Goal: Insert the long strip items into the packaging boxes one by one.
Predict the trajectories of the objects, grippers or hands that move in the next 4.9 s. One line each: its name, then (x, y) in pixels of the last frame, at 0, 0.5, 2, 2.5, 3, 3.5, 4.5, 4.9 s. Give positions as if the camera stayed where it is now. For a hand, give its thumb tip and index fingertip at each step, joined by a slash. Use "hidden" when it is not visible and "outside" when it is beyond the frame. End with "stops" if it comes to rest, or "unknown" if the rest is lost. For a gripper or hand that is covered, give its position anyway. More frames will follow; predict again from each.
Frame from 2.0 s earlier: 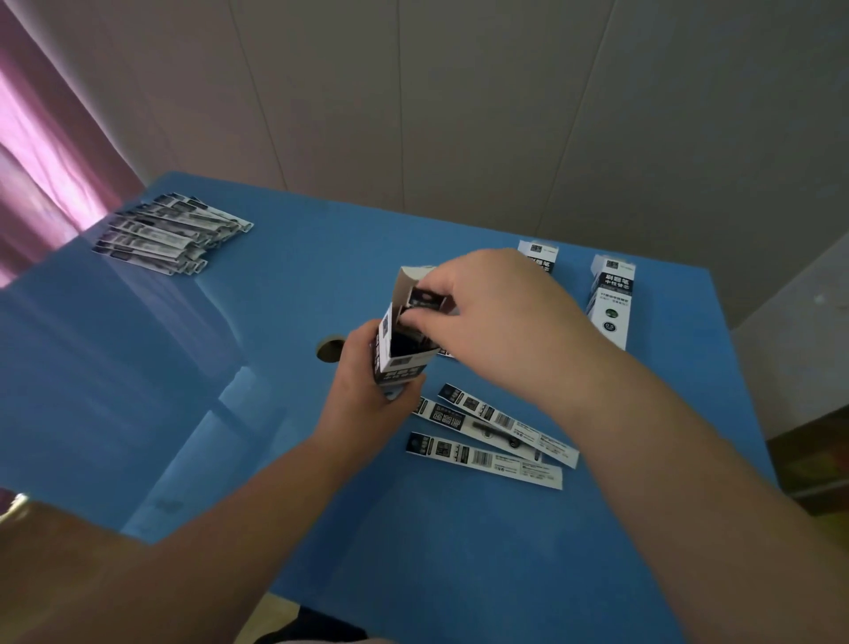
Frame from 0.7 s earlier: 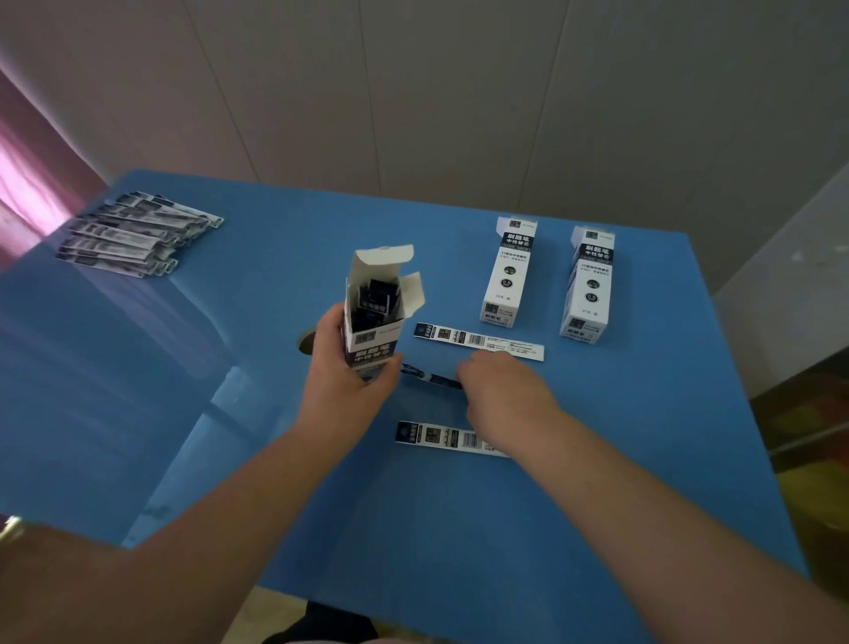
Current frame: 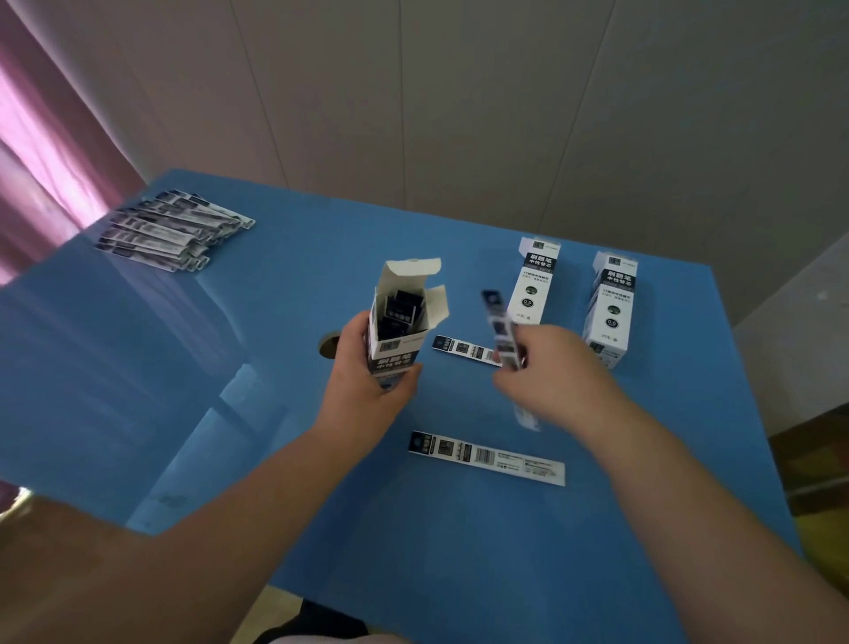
white and black carton: (398, 332) (400, 338) (409, 348) (402, 329) stops
pair of pen refill packets: (509, 359) (514, 244) hidden hidden hidden hidden hidden hidden
pen refill packet: (487, 458) (487, 458) (487, 458) (487, 458) (492, 394) (501, 394) (527, 228) (449, 264)
pen refill packet: (483, 355) (483, 355) (483, 355) (483, 355) (490, 378) (499, 387) (527, 229) (451, 265)
left hand: (413, 366)/(392, 316) (417, 366)/(396, 310) (427, 370)/(412, 325) (417, 367)/(398, 317) (415, 365)/(394, 317) (414, 367)/(396, 321) (420, 367)/(395, 310) (413, 368)/(403, 311)
right hand: (506, 369)/(504, 370) (473, 263)/(463, 255) (424, 322)/(426, 341) (484, 438)/(497, 360) (491, 397)/(495, 377) (516, 398)/(515, 396) (477, 256)/(481, 248) (415, 303)/(419, 302)

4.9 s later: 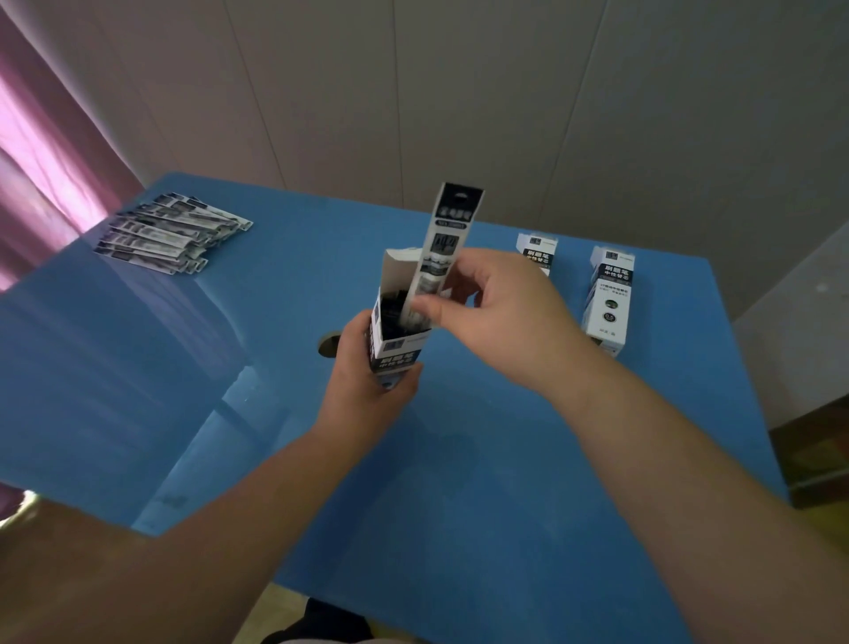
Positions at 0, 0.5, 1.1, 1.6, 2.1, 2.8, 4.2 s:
white and black carton: (397, 332) (405, 335) (407, 335) (400, 338) (406, 342) (417, 331) (442, 348)
pen refill packet: (439, 258) (434, 277) (436, 301) hidden hidden hidden hidden
pen refill packet: (442, 259) (435, 279) (436, 300) hidden hidden hidden hidden
left hand: (411, 365)/(399, 308) (419, 365)/(404, 314) (423, 367)/(408, 315) (421, 369)/(399, 314) (424, 370)/(406, 315) (434, 361)/(395, 282) (422, 304)/(439, 298)
right hand: (410, 299)/(414, 298) (409, 323)/(413, 317) (432, 308)/(434, 322) (411, 330)/(401, 326) (443, 313)/(448, 332) (421, 332)/(443, 290) (464, 309)/(464, 293)

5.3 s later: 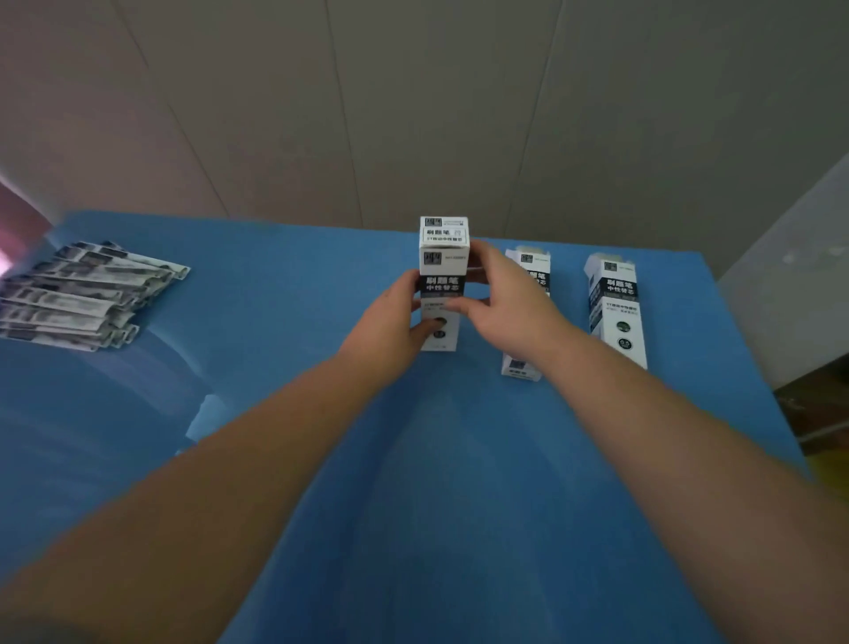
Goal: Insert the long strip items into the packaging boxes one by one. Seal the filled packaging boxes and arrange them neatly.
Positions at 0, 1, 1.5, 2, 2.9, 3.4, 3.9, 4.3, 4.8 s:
white and black carton: (443, 284) (451, 256) stops
bunch of pen refill packets: (61, 319) (61, 319) (61, 319) (61, 319) (84, 314) (73, 323) (71, 327) (83, 324) (197, 347)
left hand: (436, 317)/(436, 276) (402, 369)/(391, 312) (210, 408)/(199, 338) (30, 378)/(63, 314) (69, 328)/(86, 303) (57, 333)/(85, 320) (58, 346)/(70, 335) (79, 343)/(88, 333) (194, 359)/(183, 362)
right hand: (446, 300)/(447, 250) (467, 366)/(476, 331) (330, 395)/(341, 342) (175, 383)/(197, 338) (129, 368)/(155, 328) (130, 375)/(158, 334) (141, 384)/(170, 344) (175, 390)/(207, 349) (297, 410)/(326, 367)

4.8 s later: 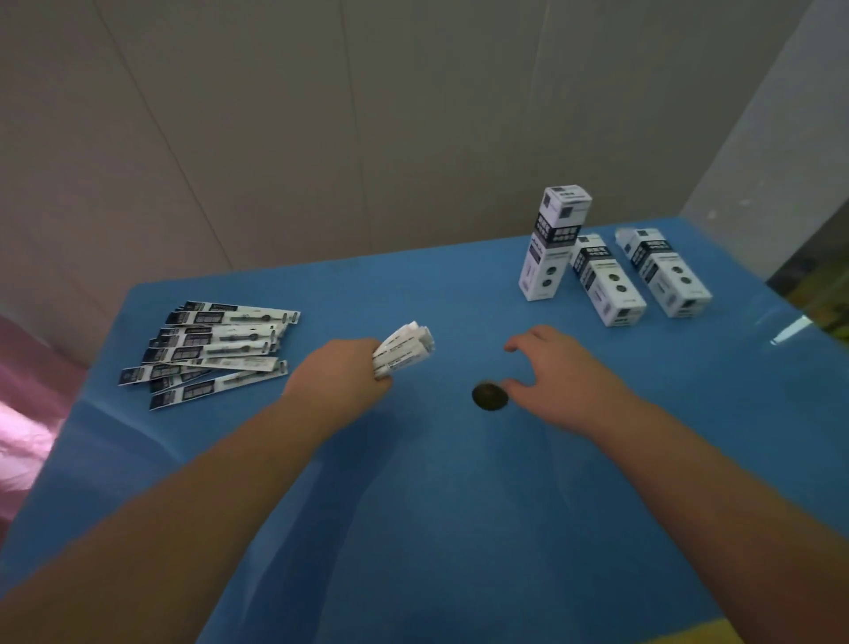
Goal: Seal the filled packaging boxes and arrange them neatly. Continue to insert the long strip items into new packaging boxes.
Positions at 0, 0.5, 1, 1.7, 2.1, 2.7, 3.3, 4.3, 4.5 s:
white and black carton: (606, 280) (606, 280) (606, 280) (606, 280) (606, 280) (640, 253) (638, 309) (628, 335) (627, 334)
bunch of pen refill packets: (370, 363) (540, 361) (649, 384) (657, 407) stops
few pen refill packets: hidden hidden hidden hidden hidden hidden hidden (676, 369) (696, 364)
left hand: (376, 371)/(371, 375) (558, 368)/(555, 370) (681, 390)/(677, 378) (732, 348)/(675, 321) (640, 271)/(590, 247) (650, 268)/(623, 245) (642, 330)/(642, 296) (651, 353)/(615, 318) (648, 353)/(613, 318)
right hand: (503, 378)/(504, 343) (675, 353)/(664, 320) (761, 334)/(748, 306) (775, 331)/(758, 305) (782, 333)/(764, 307) (769, 334)/(751, 309) (695, 355)/(680, 328) (708, 378)/(685, 371) (701, 376)/(710, 374)

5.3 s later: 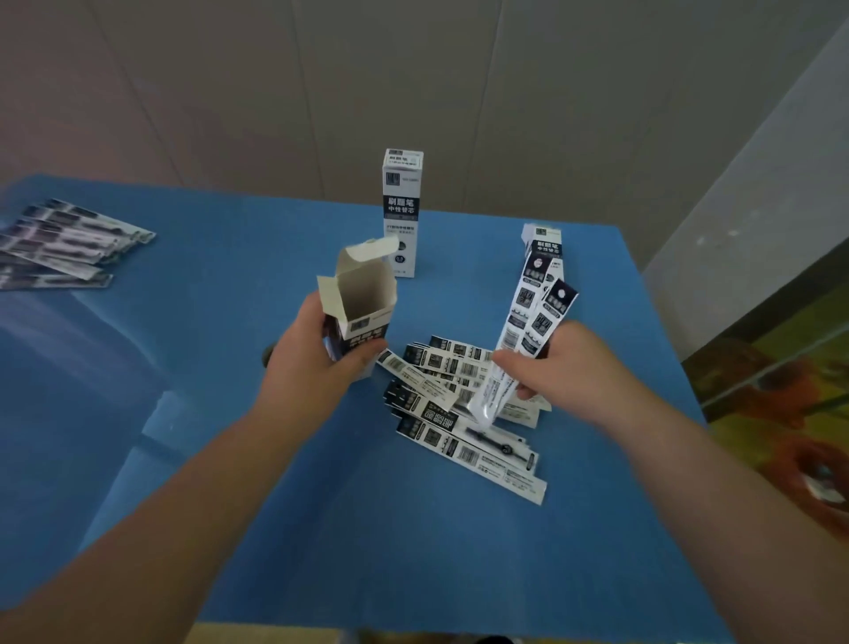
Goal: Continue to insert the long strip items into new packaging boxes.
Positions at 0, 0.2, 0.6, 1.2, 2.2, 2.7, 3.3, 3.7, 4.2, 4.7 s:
white and black carton: (359, 313) (361, 312) (369, 316) (354, 311) (345, 331) (348, 324) (354, 325) (350, 322) (348, 319) (343, 315)
few pen refill packets: (525, 337) (532, 333) (502, 221) (368, 303) hidden hidden hidden hidden hidden hidden
few pen refill packets: hidden hidden hidden (456, 373) (460, 379) (473, 363) (482, 172) (405, 187) (389, 263) hidden
left hand: (381, 343)/(356, 299) (382, 342)/(354, 295) (389, 346)/(366, 296) (380, 341)/(348, 295) (368, 360)/(341, 313) (369, 352)/(339, 303) (375, 353)/(350, 306) (372, 353)/(346, 306) (372, 354)/(347, 308) (366, 346)/(336, 302)
right hand: (495, 351)/(503, 362) (507, 344)/(514, 358) (439, 238)/(447, 234) (408, 306)/(398, 264) (478, 390)/(460, 367) (490, 376)/(473, 359) (416, 263)/(428, 237) (366, 269)/(375, 238) (354, 304)/(352, 290) (453, 317)/(444, 288)

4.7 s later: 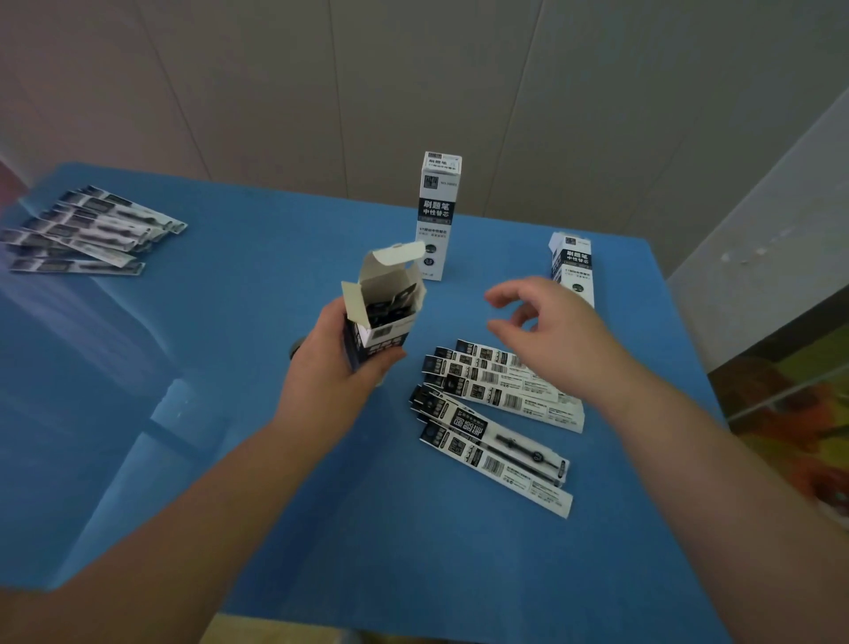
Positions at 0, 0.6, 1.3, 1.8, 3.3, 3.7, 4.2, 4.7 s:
white and black carton: (382, 316) (388, 313) (390, 317) (389, 317) (393, 329) (397, 332) (407, 323) (397, 320)
pen refill packet: (504, 390) (498, 389) (508, 382) (517, 369) (409, 326) hidden hidden hidden
left hand: (402, 348)/(375, 303) (408, 350)/(382, 306) (409, 351)/(385, 304) (406, 350)/(381, 304) (415, 360)/(395, 311) (418, 359)/(400, 311) (412, 357)/(393, 314) (412, 353)/(391, 308)
right hand: (489, 323)/(481, 294) (510, 396)/(509, 379) (548, 403)/(547, 409) (525, 383)/(556, 399) (416, 311)/(388, 323) (410, 318)/(404, 346) (510, 383)/(514, 367) (525, 374)/(520, 384)

